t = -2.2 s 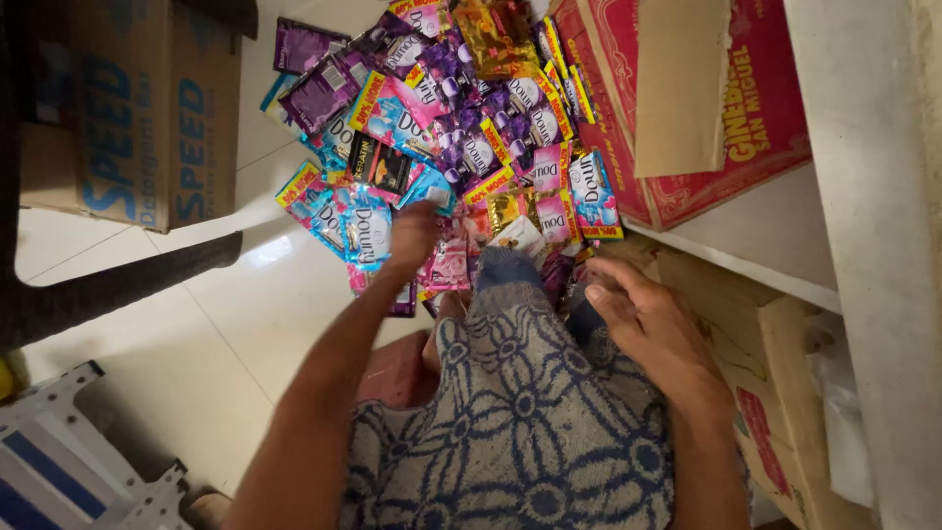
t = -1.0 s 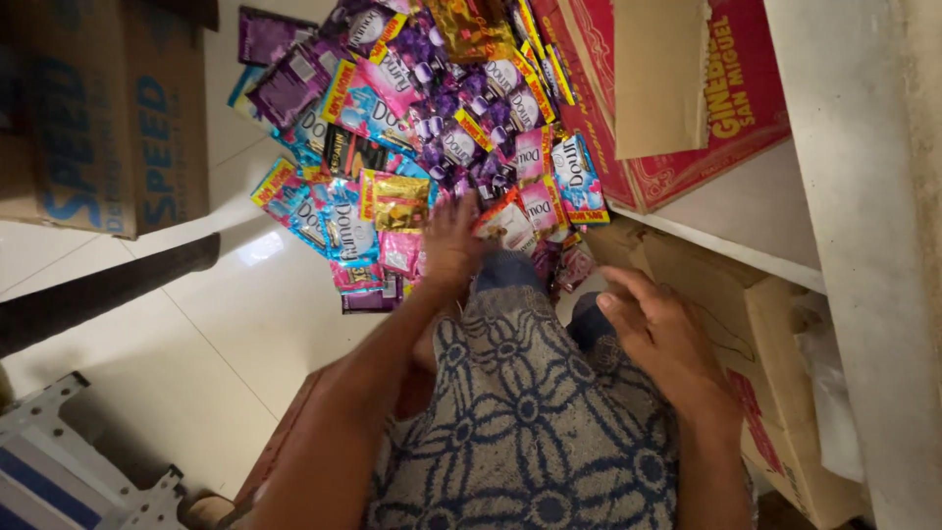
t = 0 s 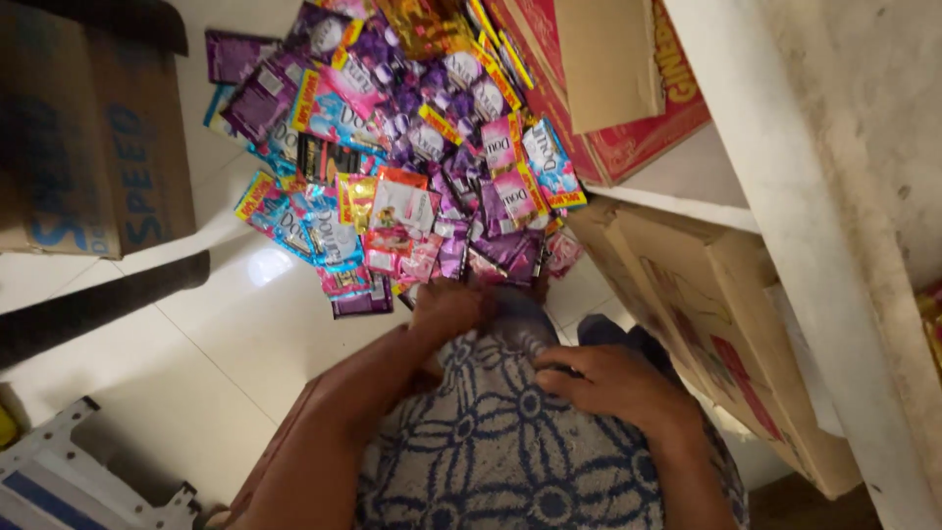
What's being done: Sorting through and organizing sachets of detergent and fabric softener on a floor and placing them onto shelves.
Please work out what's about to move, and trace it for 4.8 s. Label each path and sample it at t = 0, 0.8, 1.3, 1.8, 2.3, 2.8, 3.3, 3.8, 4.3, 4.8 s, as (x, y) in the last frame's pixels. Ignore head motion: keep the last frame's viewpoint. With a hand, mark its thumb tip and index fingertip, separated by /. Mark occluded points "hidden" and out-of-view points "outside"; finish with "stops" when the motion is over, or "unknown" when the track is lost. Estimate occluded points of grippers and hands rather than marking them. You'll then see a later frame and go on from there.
pink Downy sachet: (514, 197) (528, 179) (435, 239) (425, 258) stops
pink Downy sachet: (500, 144) (506, 132) (431, 177) (407, 202) stops
gold and pink sachet bunch: hidden hidden hidden hidden hidden (499, 217) (476, 226) (414, 206) (396, 214) (458, 199)
left hand: (491, 317)/(487, 299) (501, 186)/(502, 187) (422, 227)/(424, 225) (499, 246)/(515, 217) (497, 242)/(496, 199) (492, 244)/(489, 228) (438, 216)/(437, 217) (393, 195)/(395, 187) (374, 209)/(395, 191) (394, 134)/(383, 127)
right hand: (543, 384)/(540, 369) (540, 379)/(545, 366) (536, 385)/(539, 376) (534, 386)/(535, 370) (537, 366)/(538, 354) (566, 334)/(568, 317) (564, 332)/(564, 313) (558, 330)/(557, 315) (559, 326)/(559, 310) (563, 321)/(561, 303)

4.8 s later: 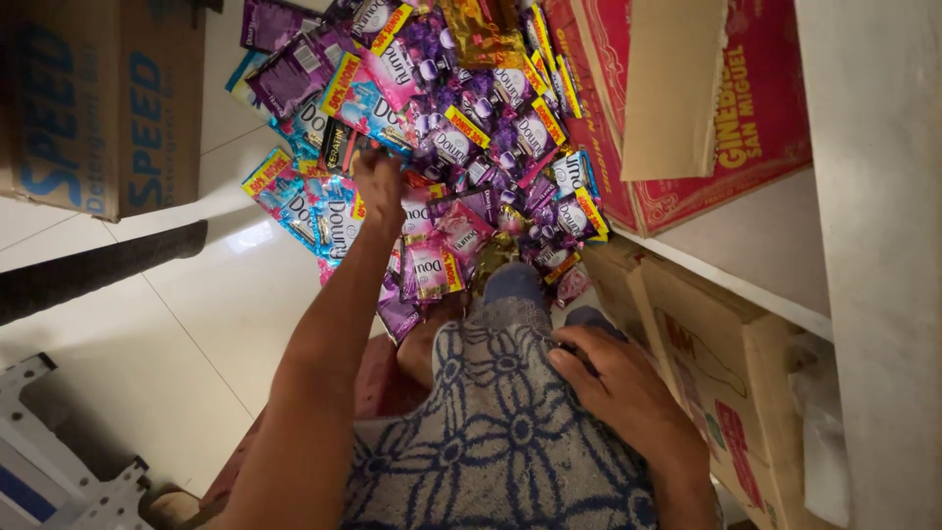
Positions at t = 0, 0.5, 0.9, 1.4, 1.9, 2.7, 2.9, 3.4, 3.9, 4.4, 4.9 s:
small gold Keratin sachet: (360, 224) (360, 224) (360, 224) (360, 224) (360, 224) (360, 224) (360, 224) (360, 224) (360, 224) (360, 224) (308, 176)
white and orange sachet: (403, 232) (403, 232) (403, 232) (403, 232) (403, 232) (403, 232) (403, 232) (403, 232) (403, 232) (403, 232) (380, 187)
pink Downy sachet: (395, 68) (370, 73) (338, 262) (501, 325) (591, 357) (524, 307) (533, 296) (533, 306) (546, 297) (551, 305) (545, 312)
gold Keratin sachet strip: (484, 32) (484, 32) (484, 32) (484, 32) (484, 32) (484, 32) outside outside stops
gold foil sachet: hidden hidden hidden hidden hidden hidden outside (452, 164) (542, 238) stops
large blue Downy sachet: (372, 106) (372, 106) (372, 106) (372, 106) (372, 106) (372, 106) (372, 106) (372, 106) outside (350, 69) (280, 104)
left hand: (393, 158)/(383, 151) (433, 118)/(430, 114) (406, 193)/(402, 180) (478, 334)/(505, 299) (512, 357)/(544, 338) (503, 8)/outside (493, 63)/(473, 21) (442, 205)/(447, 177) (503, 132)/(498, 34) (475, 186)/(451, 109) (500, 209)/(462, 217)
right hand: (555, 355)/(554, 337) (544, 348)/(543, 333) (548, 361)/(547, 341) (572, 325)/(593, 286) (615, 320)/(634, 308) (571, 346)/(584, 350) (574, 345)/(578, 334) (569, 349)/(580, 345) (579, 346)/(588, 334) (583, 348)/(599, 344) (581, 353)/(599, 352)

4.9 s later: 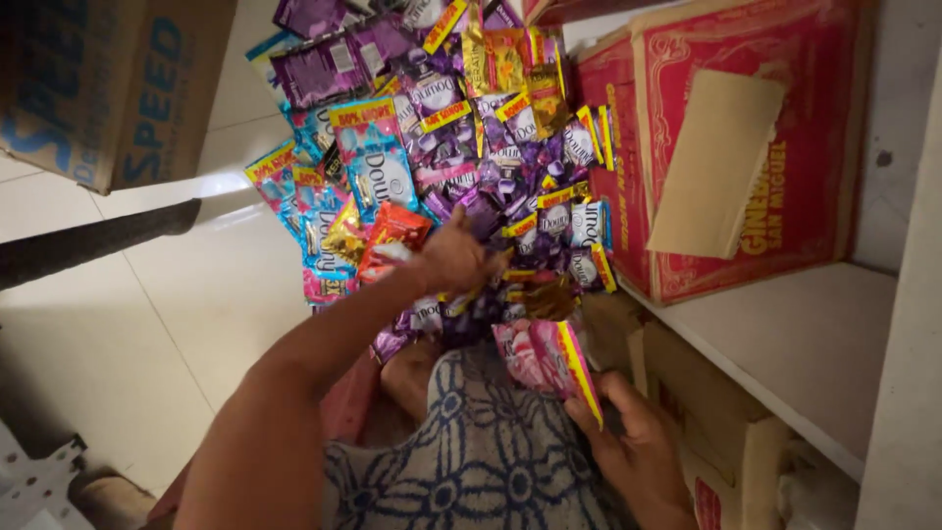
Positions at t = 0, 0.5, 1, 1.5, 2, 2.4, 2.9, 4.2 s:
small gold Keratin sachet: (346, 233) (277, 265) stops
white and orange sachet: (391, 243) hidden hidden hidden (372, 244) stops
pink Downy sachet: (546, 361) (553, 355) (553, 355) (554, 356) (565, 351) (537, 411) hidden hidden
pink Downy sachet: (446, 177) (444, 169) (431, 180) (387, 229) (343, 275) (532, 337) (559, 358) (558, 363)
pink Downy sachet: hidden hidden hidden hidden hidden (443, 184) (445, 172) (508, 283)
left hand: (498, 270)/(463, 275) (423, 178)/(390, 147) (417, 198)/(411, 187) (338, 261)/(345, 238) (319, 264)/(324, 257) (505, 363)/(493, 356) (401, 163)/(396, 154) (461, 260)/(466, 258)
right hand: (572, 402)/(588, 402) (575, 400)/(592, 395) (575, 399)/(593, 398) (577, 399)/(593, 395) (585, 391)/(592, 385) (578, 407)/(564, 395) (589, 397)/(572, 378) (583, 401)/(570, 383)

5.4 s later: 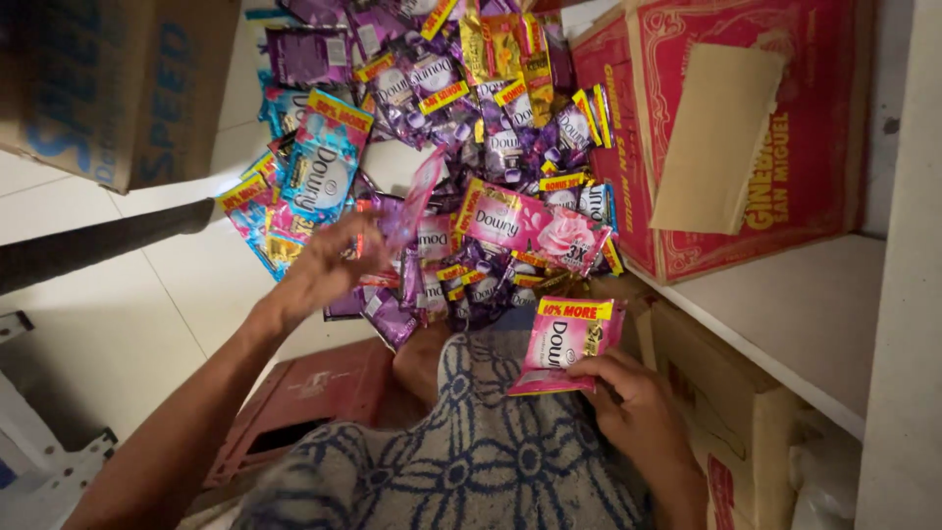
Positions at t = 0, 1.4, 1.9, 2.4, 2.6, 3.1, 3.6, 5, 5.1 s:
pink Downy sachet: hidden hidden hidden hidden hidden hidden hidden (591, 315) (632, 293)
pink Downy sachet: (567, 346) (567, 342) (564, 335) (566, 333) (568, 338) (568, 338) (565, 336) (555, 264) (550, 274)
pink Downy sachet: (412, 206) hidden (468, 297) stops
pink Downy sachet: hidden (489, 215) (472, 204) (459, 196) (418, 177) (376, 179) (495, 170) (474, 150) (474, 150)
left hand: (387, 262)/(385, 252) (488, 288)/(487, 275) (488, 209)/(484, 201) (444, 196)/(443, 189) (390, 178)/(387, 175) (355, 186)/(355, 168) (439, 180)/(445, 151) (542, 267)/(556, 222) (519, 262)/(546, 236)
right hand: (586, 383)/(572, 368) (586, 381)/(572, 361) (590, 372)/(571, 353) (589, 371)/(573, 353) (589, 377)/(572, 357) (591, 379)/(569, 356) (590, 376)/(571, 355) (625, 335)/(626, 314) (652, 325)/(652, 305)

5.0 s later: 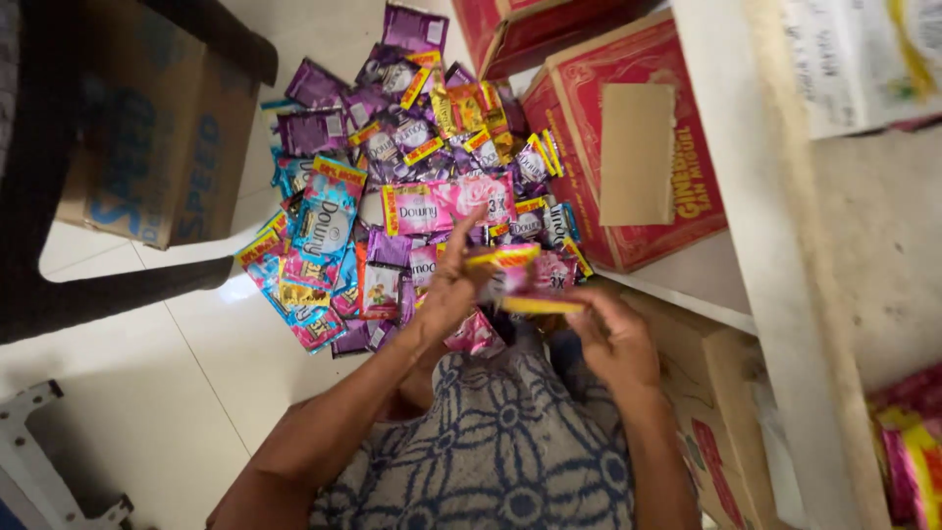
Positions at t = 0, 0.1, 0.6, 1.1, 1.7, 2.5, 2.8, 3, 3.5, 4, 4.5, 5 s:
pink Downy sachet: (542, 305) (567, 279) (594, 297) (656, 279) outside outside outside outside outside outside outside hidden
pink Downy sachet: (503, 268) (499, 277) hidden hidden hidden outside outside outside outside outside outside outside
left hand: (495, 273)/(497, 233) (473, 270)/(487, 244) (538, 291)/(548, 287) (613, 220)/(642, 209) (768, 298)/(771, 255) outside outside outside (936, 453)/outside outside (914, 246)/(939, 196) outside
right hand: (570, 315)/(568, 298) (586, 300)/(583, 284) (623, 313)/(630, 276) (627, 396)/(620, 361) outside outside outside outside outside outside outside/(936, 489) outside

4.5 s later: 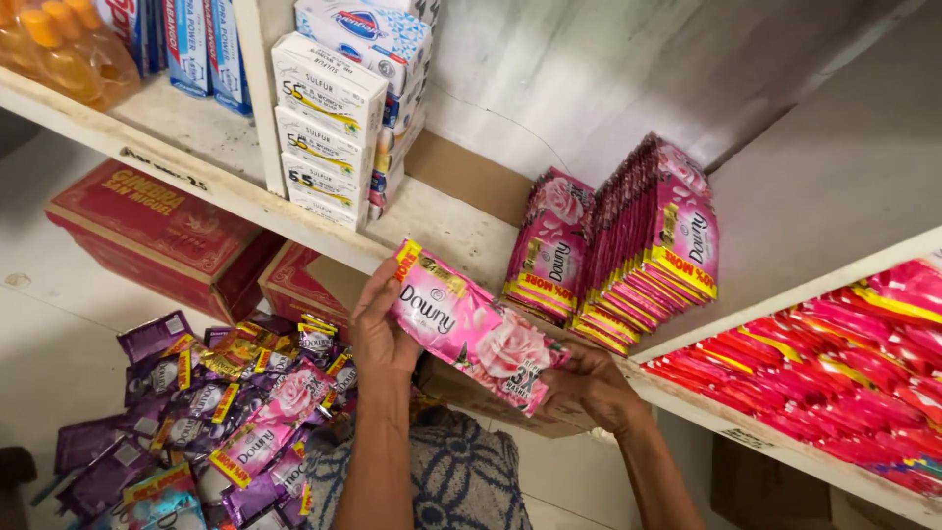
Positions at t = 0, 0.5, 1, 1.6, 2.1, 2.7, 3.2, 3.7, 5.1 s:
pink Downy sachet: (474, 327) (520, 261) (556, 230) (568, 252) (554, 274) (512, 288) (457, 306) hidden hidden
pink Downy sachet: hidden hidden hidden hidden hidden hidden (316, 417) (316, 417) (353, 385)
left hand: (398, 286)/(394, 261) (433, 287)/(405, 258) (512, 300)/(501, 272) (554, 313)/(554, 288) (573, 324)/(546, 281) (564, 323)/(523, 272) (494, 292)/(470, 265) (231, 459)/(219, 440) (345, 411)/(343, 391)
right hand: (544, 378)/(534, 358) (629, 223)/(625, 206) (608, 155)/(604, 137) (601, 176)/(600, 165) (535, 222)/(560, 192) (524, 215)/(538, 176) (382, 307)/(390, 285) (347, 343)/(345, 323) (381, 392)/(355, 366)

